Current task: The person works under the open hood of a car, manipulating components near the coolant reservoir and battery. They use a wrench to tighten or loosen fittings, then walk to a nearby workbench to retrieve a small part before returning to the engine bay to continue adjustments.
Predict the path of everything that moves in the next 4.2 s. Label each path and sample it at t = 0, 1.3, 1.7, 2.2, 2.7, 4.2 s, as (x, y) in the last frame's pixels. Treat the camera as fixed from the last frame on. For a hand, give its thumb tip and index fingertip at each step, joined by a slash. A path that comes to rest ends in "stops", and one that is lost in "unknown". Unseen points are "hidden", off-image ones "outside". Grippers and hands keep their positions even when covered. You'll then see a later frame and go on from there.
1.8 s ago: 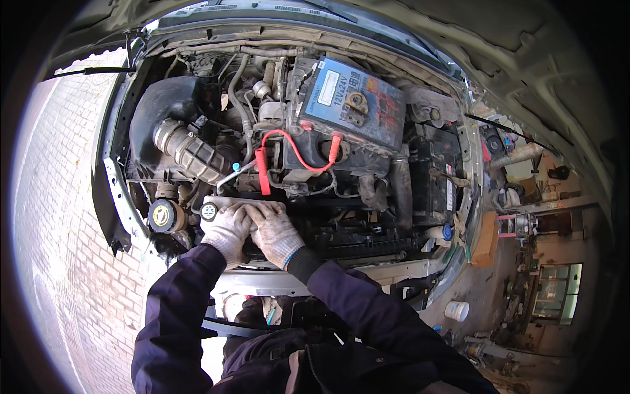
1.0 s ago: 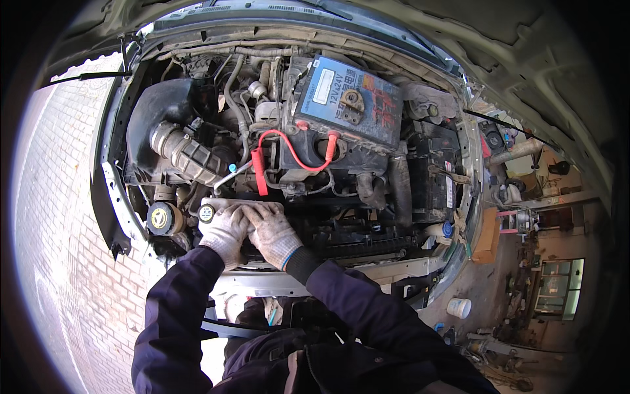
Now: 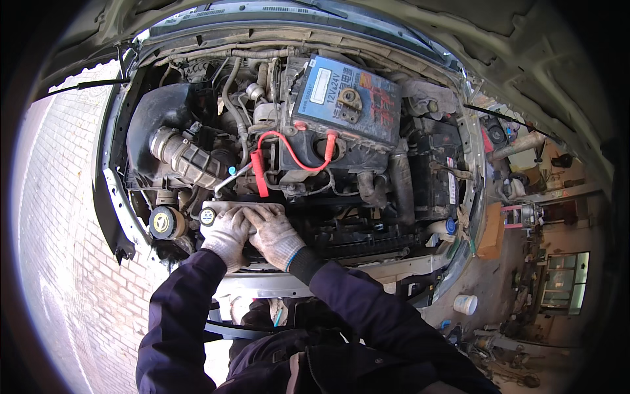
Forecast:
left hand: (247, 260)/(248, 214) (247, 253)/(250, 214) (250, 255)/(254, 212) (249, 255)/(255, 211) (248, 253)/(254, 215) (220, 263)/(210, 260)
right hand: (252, 236)/(245, 210) (256, 237)/(247, 211) (260, 239)/(248, 212) (260, 240)/(250, 215) (256, 237)/(249, 211) (255, 221)/(252, 200)

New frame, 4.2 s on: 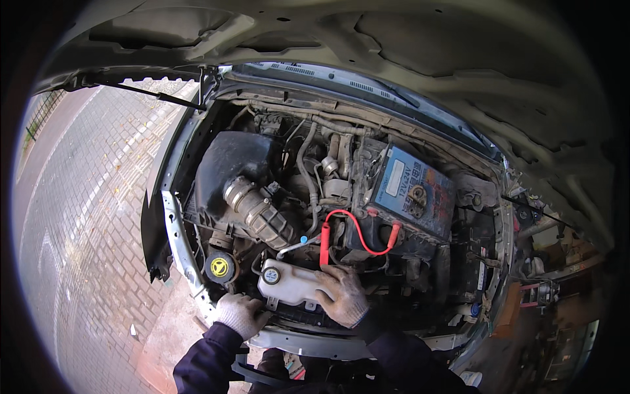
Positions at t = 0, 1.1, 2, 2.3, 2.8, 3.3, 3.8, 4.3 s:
small bolt: hidden hidden (419, 126) (330, 251) (275, 298) hidden hidden hidden
left hand: (268, 316)/(257, 311) (260, 316)/(258, 307) (260, 314)/(256, 308) (258, 310)/(257, 305) (261, 304)/(260, 300) (264, 304)/(262, 299) (262, 305)/(260, 297) (253, 298)/(251, 296)
right hand: (317, 289)/(318, 270) (416, 116)/(423, 121) (422, 130)/(422, 127) (340, 257)/(340, 253) (280, 301)/(281, 297) (278, 294)/(282, 294) (327, 320)/(329, 314) (375, 328)/(379, 325)

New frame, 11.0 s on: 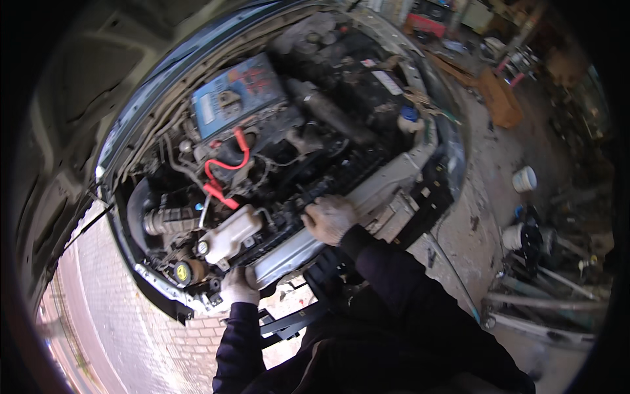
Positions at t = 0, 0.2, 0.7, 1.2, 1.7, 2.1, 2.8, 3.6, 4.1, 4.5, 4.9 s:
left hand: (250, 269)/(247, 270) (241, 265)/(238, 269) (224, 258)/(215, 259) (352, 244)/(340, 224) (397, 150)/(380, 134) (397, 156)/(384, 140) (375, 169)/(358, 152) (472, 139)/(472, 129) (472, 157)/(465, 157) (511, 108)/(507, 106) (504, 118)/(501, 120)
right hand: (305, 216)/(315, 215) (311, 236)/(316, 225) (421, 306)/(419, 311) (450, 303)/(445, 306) (440, 332)/(438, 334) (470, 308)/(466, 312) (494, 235)/(489, 241) (518, 227)/(517, 228) (522, 227)/(521, 229) (537, 191)/(536, 192) (541, 171)/(540, 173)

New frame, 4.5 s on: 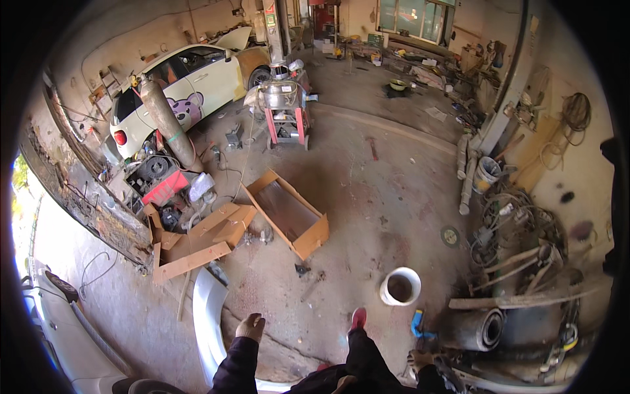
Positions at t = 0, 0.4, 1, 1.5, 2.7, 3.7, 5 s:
spray gun with canister: hidden (295, 67) (295, 67) (295, 67) (295, 67) (287, 73) (310, 70)
left hand: (262, 320)/(258, 315) (278, 316)/(278, 321) (296, 180)/(293, 186) (290, 147)/(287, 153) (275, 72)/(267, 77) (274, 89)/(268, 92) (259, 77)/(257, 79)
right hand: (411, 351)/(409, 354) (411, 277)/(411, 282) (409, 199)/(410, 201) (373, 130)/(373, 135) (283, 65)/(281, 68) (288, 74)/(287, 71) (307, 65)/(305, 66)

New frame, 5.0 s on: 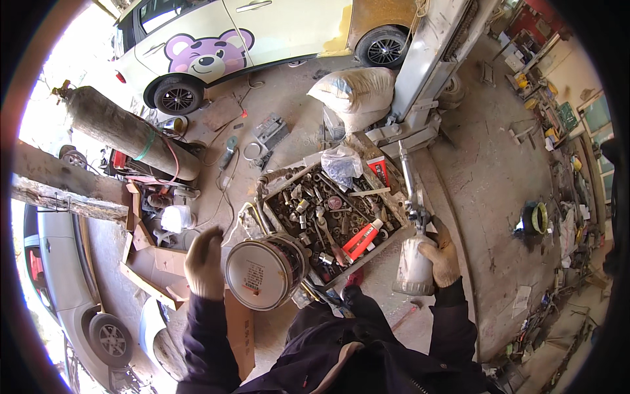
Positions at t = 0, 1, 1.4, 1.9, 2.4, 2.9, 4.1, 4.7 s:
spray gun with canister: (415, 258) (407, 286) (390, 282) (349, 257) (348, 269) stops
small metal socket bit: hidden hidden hidden (271, 227) (264, 274) (315, 346) (310, 380) (308, 375)
left hand: (218, 241)/(219, 230) (307, 193)/(303, 193) (307, 187)/(304, 183) (255, 231)/(268, 215) (257, 283)/(263, 267) (308, 349)/(314, 335) (288, 381)/(303, 371) (287, 372)/(300, 363)
right hand: (421, 245)/(429, 214) (415, 281)/(428, 250) (397, 276)/(411, 245) (343, 240)/(358, 215) (289, 286)/(276, 274) (337, 353)/(332, 349) (319, 381)/(317, 375) (317, 379)/(314, 373)

